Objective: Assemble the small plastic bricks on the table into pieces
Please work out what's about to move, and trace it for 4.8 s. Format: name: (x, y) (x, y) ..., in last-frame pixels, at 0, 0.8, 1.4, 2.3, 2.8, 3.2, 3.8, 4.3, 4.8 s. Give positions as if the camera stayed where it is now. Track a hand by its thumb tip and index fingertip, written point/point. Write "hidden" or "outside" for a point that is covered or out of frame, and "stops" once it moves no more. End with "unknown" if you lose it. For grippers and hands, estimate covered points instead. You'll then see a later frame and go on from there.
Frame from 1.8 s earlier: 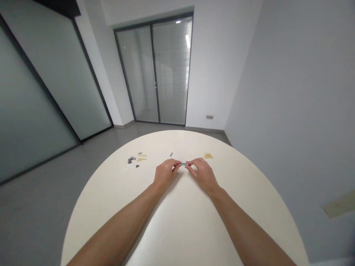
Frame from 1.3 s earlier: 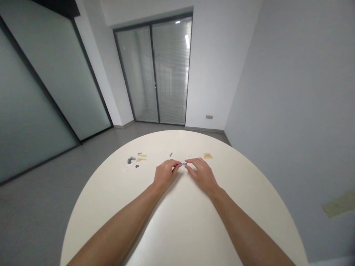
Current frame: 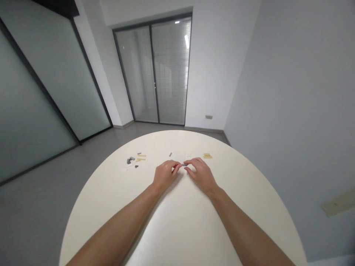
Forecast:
gray plastic brick: (183, 165) (183, 165) (183, 166) (175, 162) (165, 160) (165, 158) (168, 156) stops
left hand: (180, 165)/(180, 167) (180, 167)/(181, 165) (180, 168)/(183, 167) (172, 163)/(173, 162) (161, 161)/(164, 161) (164, 161)/(165, 164) (169, 164)/(166, 151) (172, 165)/(169, 151) (162, 161)/(153, 154)

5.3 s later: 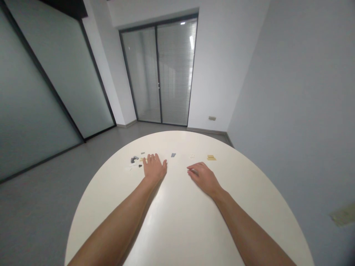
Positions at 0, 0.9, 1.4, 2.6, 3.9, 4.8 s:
left hand: (165, 160)/(157, 154) (186, 174)/(192, 170) (182, 170)/(184, 169) (181, 169)/(185, 169) (182, 168)/(184, 167) (180, 168)/(184, 166)

